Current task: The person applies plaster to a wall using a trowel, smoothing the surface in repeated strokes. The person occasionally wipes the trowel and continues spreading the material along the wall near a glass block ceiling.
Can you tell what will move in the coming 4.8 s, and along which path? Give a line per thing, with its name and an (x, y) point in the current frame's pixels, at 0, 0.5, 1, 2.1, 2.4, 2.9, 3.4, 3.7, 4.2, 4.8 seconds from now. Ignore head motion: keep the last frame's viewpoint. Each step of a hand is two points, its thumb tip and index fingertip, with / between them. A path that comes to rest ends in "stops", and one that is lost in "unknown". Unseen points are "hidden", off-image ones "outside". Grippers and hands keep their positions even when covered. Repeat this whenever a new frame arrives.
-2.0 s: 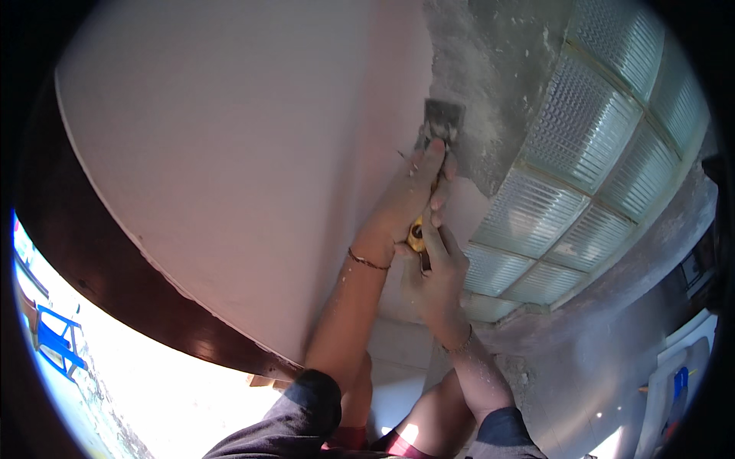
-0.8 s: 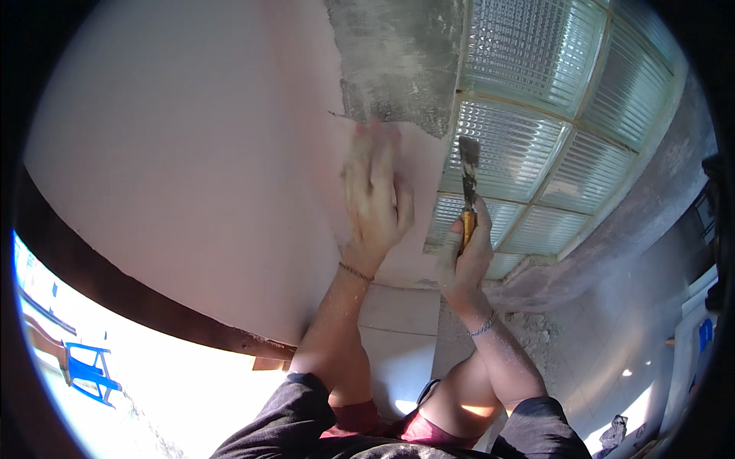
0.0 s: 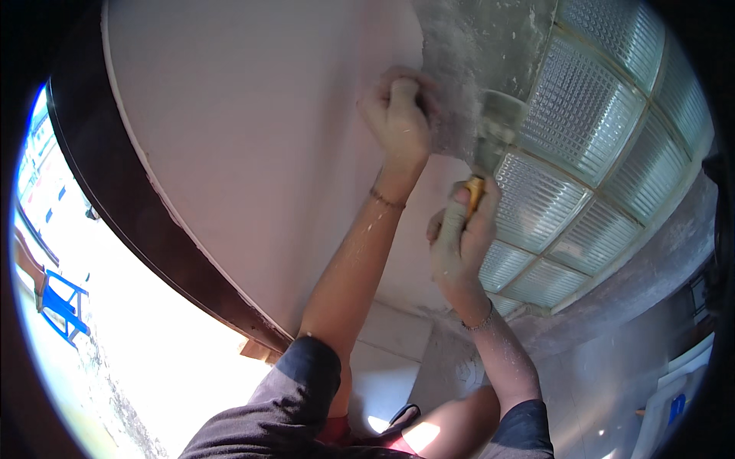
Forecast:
yellow-handled metal scraper: (480, 172) (416, 200) (409, 203) (413, 200) (413, 196) (412, 195) (512, 131) (577, 139) (613, 157) (570, 115)
left hand: (408, 87)/(431, 100) (404, 156)/(421, 168) (411, 157)/(426, 179) (410, 153)/(427, 177) (409, 150)/(424, 173) (411, 152)/(422, 175) (403, 165)/(394, 141) (450, 159)/(452, 111) (426, 103)/(403, 59) (472, 191)/(476, 151)
right hand: (460, 194)/(472, 166) (410, 205)/(404, 203) (400, 221)/(412, 193) (399, 222)/(416, 193) (399, 216)/(419, 186) (396, 217)/(415, 190) (492, 152)/(515, 133) (560, 152)/(575, 139) (604, 167)/(611, 154) (556, 136)/(568, 115)

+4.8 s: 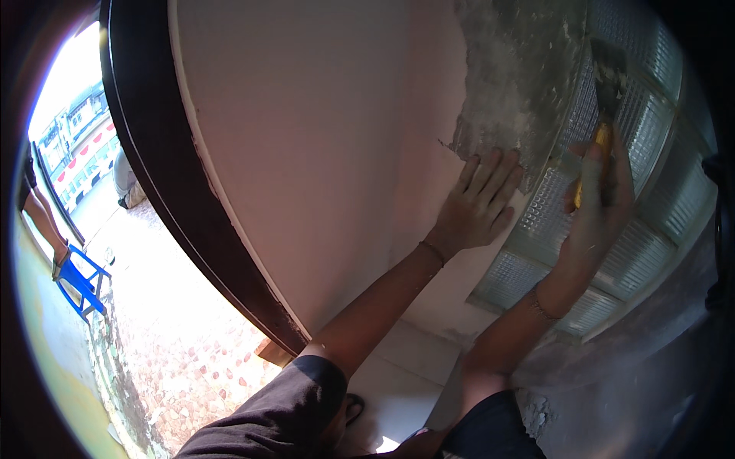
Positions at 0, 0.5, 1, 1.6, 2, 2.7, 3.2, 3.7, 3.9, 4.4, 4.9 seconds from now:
yellow-handled metal scraper: (605, 122) (607, 117) (632, 133) (632, 145) (568, 163) (458, 205) (449, 210) (452, 210) (452, 211) (454, 203) (457, 203)
left hand: (511, 207)/(516, 165) (512, 223)/(525, 189) (490, 156)/(486, 112) (507, 210)/(509, 170) (499, 243)/(504, 231) (450, 159)/(457, 179) (443, 173)/(446, 190) (451, 173)/(447, 190) (451, 171)/(447, 186) stops
right hand: (594, 142)/(603, 124) (603, 139)/(613, 121) (627, 155)/(635, 138) (626, 159)/(629, 151) (557, 178)/(560, 168) (439, 217)/(450, 199) (428, 221)/(443, 196) (422, 220)/(450, 187) (425, 222)/(449, 187) (427, 214)/(453, 180) (426, 222)/(449, 189)

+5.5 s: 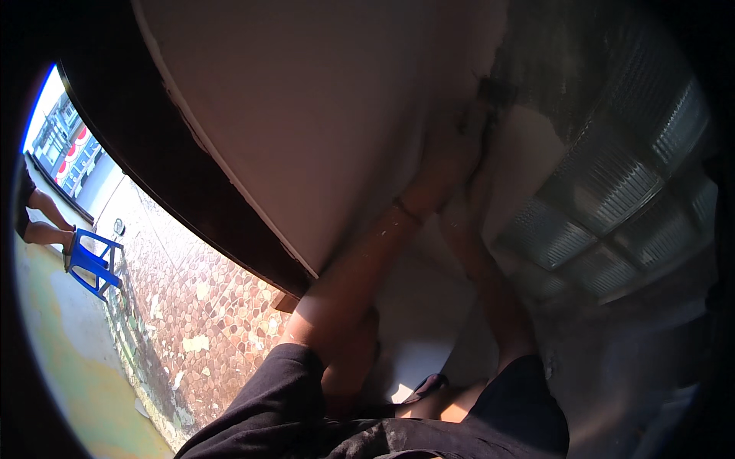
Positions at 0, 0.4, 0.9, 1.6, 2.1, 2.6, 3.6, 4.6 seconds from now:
yellow-handled metal scraper: (485, 145) (486, 145) (483, 141) (486, 137) (490, 134) (490, 140) (544, 168) (554, 109)
left hand: (491, 101)/(476, 127) (490, 100)/(479, 129) (491, 93)/(478, 117) (494, 87)/(485, 107) (491, 88)/(482, 112) (490, 99)/(481, 122) (306, 340)/(302, 343) (221, 206)/(194, 167)
right hand: (459, 160)/(480, 127) (462, 154)/(480, 125) (463, 148)/(483, 120) (462, 146)/(485, 120) (459, 149)/(484, 120) (454, 154)/(481, 124) (529, 169)/(529, 160) (542, 113)/(528, 89)

